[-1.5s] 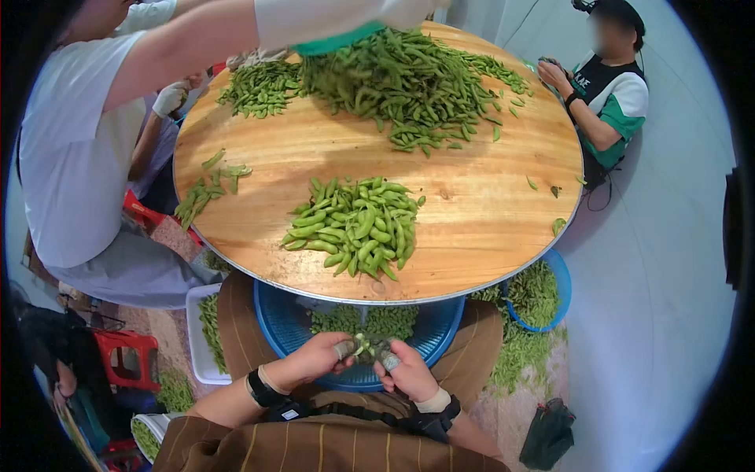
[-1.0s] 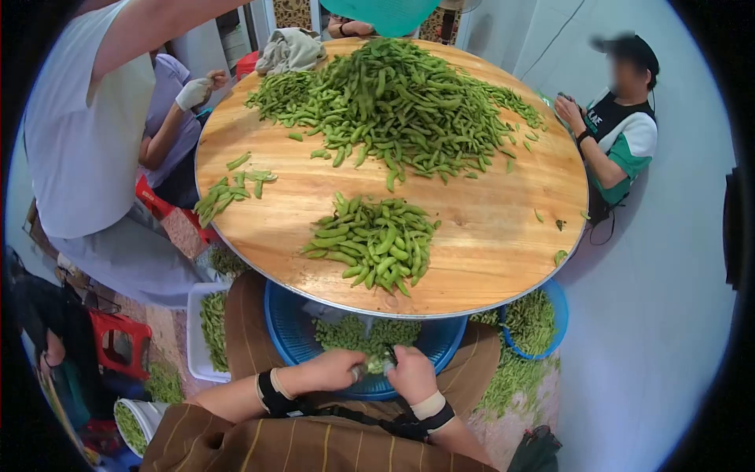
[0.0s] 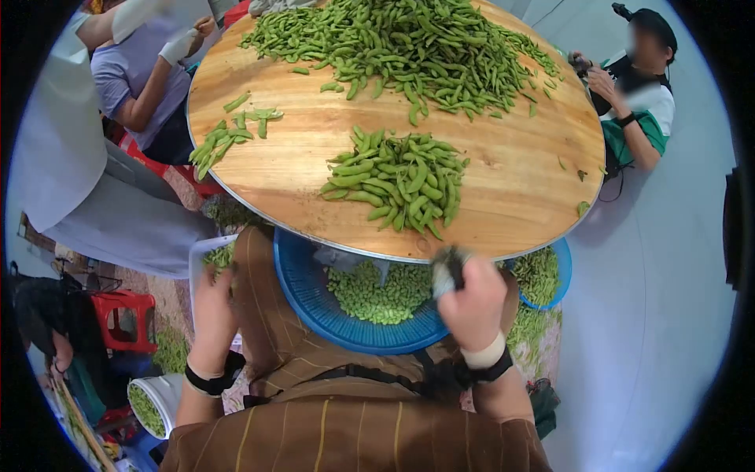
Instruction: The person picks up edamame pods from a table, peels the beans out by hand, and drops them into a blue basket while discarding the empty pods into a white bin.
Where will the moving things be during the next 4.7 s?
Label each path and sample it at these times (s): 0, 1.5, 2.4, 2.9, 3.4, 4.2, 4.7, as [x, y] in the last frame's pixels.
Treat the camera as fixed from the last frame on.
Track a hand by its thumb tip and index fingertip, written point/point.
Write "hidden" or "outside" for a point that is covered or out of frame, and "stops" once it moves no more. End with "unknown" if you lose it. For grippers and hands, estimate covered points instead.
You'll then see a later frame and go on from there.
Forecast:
green edamame pod: hidden [446, 230] [392, 293] [384, 312] [376, 313] [381, 334] [385, 337]
left hand: [233, 293]/[233, 268] [433, 215]/[425, 253] [375, 309]/[383, 296] [370, 320]/[370, 331] [372, 328]/[371, 322] [362, 348]/[367, 355] [373, 353]/[372, 361]
right hand: [445, 274]/[452, 260] [462, 244]/[475, 217] [401, 327]/[394, 296] [399, 329]/[380, 308] [392, 327]/[377, 313] [387, 339]/[394, 325] [392, 331]/[392, 331]

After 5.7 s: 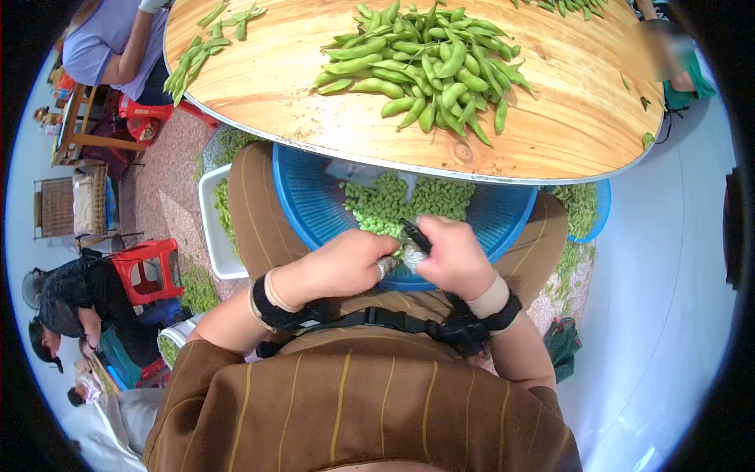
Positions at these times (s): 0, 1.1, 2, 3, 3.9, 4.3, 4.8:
green edamame pod: [399, 253] [398, 235] [392, 220] [413, 219] [401, 233] [397, 227] [391, 271]
left hand: [387, 263]/[391, 259] [366, 258]/[380, 244] [378, 194]/[403, 191] [400, 238]/[408, 229] [379, 256]/[378, 239] [379, 238]/[388, 251] [364, 279]/[388, 274]
right hand: [418, 249]/[424, 239] [406, 254]/[410, 243] [401, 245]/[405, 223] [431, 255]/[418, 231] [415, 251]/[398, 234] [417, 252]/[404, 232] [409, 272]/[420, 257]

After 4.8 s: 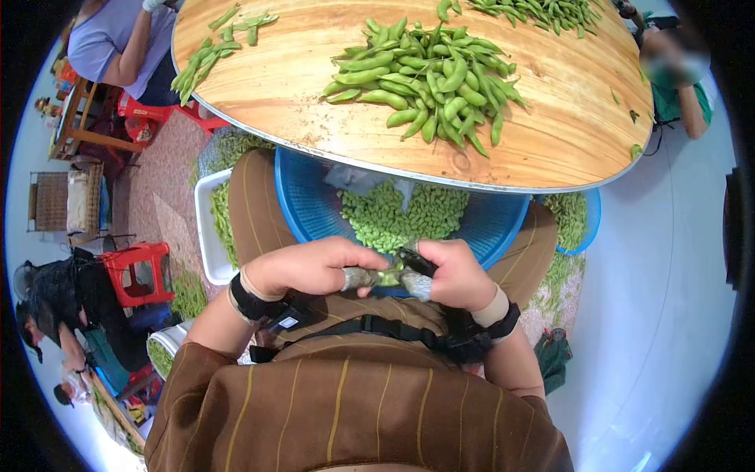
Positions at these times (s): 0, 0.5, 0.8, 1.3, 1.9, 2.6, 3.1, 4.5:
green edamame pod: [390, 275] [390, 239] [398, 261] [274, 219] hidden hidden hidden hidden
green edamame pod: hidden hidden hidden hidden [464, 194] [418, 232] [416, 247] hidden
green edamame pod: [477, 143] [477, 143] [477, 143] [477, 143] [477, 143] [477, 143] [477, 143] [447, 188]
left hand: [364, 282]/[387, 278] [374, 246]/[382, 242] [357, 277]/[390, 268] [265, 242]/[279, 206] [320, 235]/[320, 202] [395, 250]/[409, 246] [397, 231]/[402, 244] [386, 244]/[394, 229]
right hand: [407, 276]/[418, 262] [404, 248]/[415, 236] [404, 270]/[414, 259] [439, 234]/[445, 210] [470, 193]/[470, 177] [431, 259]/[421, 224] [426, 264]/[414, 233] [468, 225]/[477, 202]

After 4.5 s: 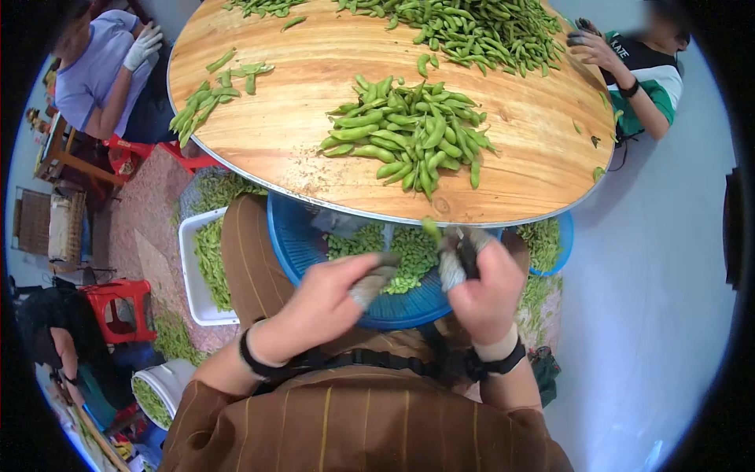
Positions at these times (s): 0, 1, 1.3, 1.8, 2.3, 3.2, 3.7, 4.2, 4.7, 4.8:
green edamame pod: [432, 229] [420, 266] [409, 261] [395, 280] hidden hidden hidden hidden hidden hidden
green edamame pod: [475, 172] [475, 172] [475, 172] [475, 172] [481, 164] [412, 238] [409, 267] [404, 270] [404, 272] [405, 277]
left hand: [382, 279]/[387, 266] [400, 266]/[404, 274] [391, 259]/[391, 275] [380, 273]/[384, 288] [215, 269]/[204, 256] [407, 260]/[418, 253] [407, 289]/[418, 284] [391, 283]/[400, 278] [396, 287]/[395, 281] [396, 294]/[397, 295]
right hand: [451, 258]/[457, 238] [426, 288]/[415, 267] [432, 276]/[433, 261] [415, 288]/[412, 268] [491, 201]/[500, 189] [439, 275]/[440, 254] [428, 279]/[425, 266] [420, 296]/[414, 275] [423, 293]/[407, 273] [423, 297]/[404, 280]

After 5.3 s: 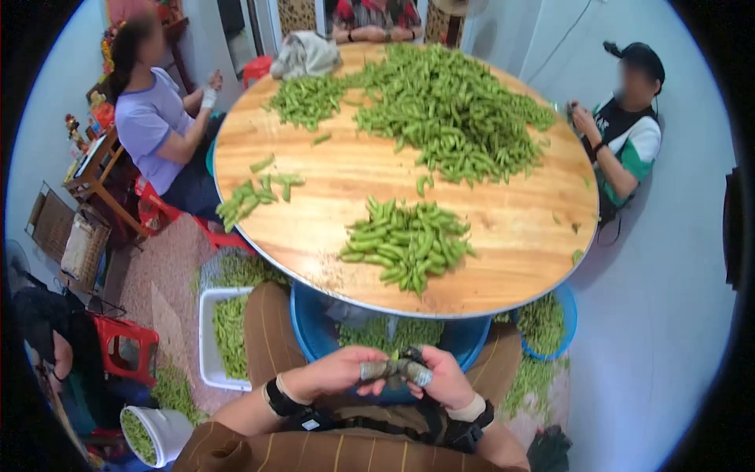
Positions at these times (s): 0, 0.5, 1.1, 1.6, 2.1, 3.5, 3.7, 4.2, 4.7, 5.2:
green edamame pod: [395, 355] [382, 382] [395, 366] [422, 384] [431, 380] [398, 357] [395, 360] [389, 357] [278, 334] hidden
left hand: [386, 368]/[390, 377] [375, 397]/[380, 398] [391, 374]/[388, 368] [420, 390]/[423, 385] [419, 385]/[431, 386] [382, 366]/[389, 363] [380, 367]/[387, 362] [369, 366]/[377, 369] [270, 342]/[276, 338] [373, 386]/[392, 365]
right hand: [404, 365]/[397, 364] [383, 383]/[384, 383] [413, 367]/[418, 354] [435, 374]/[428, 372] [445, 378]/[440, 367] [401, 365]/[407, 355] [398, 362]/[404, 351] [398, 358]/[399, 349] [442, 357]/[445, 348] [468, 278]/[473, 266]

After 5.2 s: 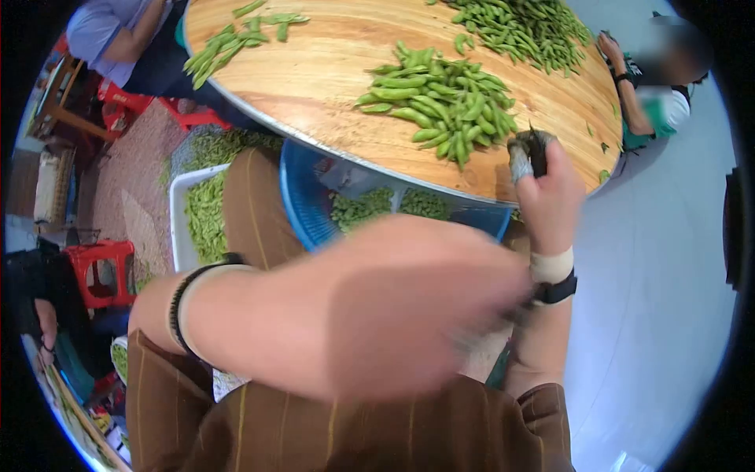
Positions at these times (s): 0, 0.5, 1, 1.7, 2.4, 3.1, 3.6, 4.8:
green edamame pod: hidden hidden hidden hidden [420, 225] [427, 261] [428, 237] [428, 246]
left hand: [452, 310]/[483, 276] [539, 368]/[551, 326] [424, 272]/[420, 284] [384, 269]/[388, 267] [406, 247]/[414, 238] [413, 267]/[414, 275] [403, 253]/[408, 243] [404, 264]/[418, 262]
right hand: [526, 162]/[533, 149] [523, 152]/[527, 139] [470, 280]/[466, 262] [555, 234]/[562, 224] [442, 261]/[432, 241] [448, 271]/[425, 253] [449, 255]/[429, 231] [429, 263]/[440, 241]

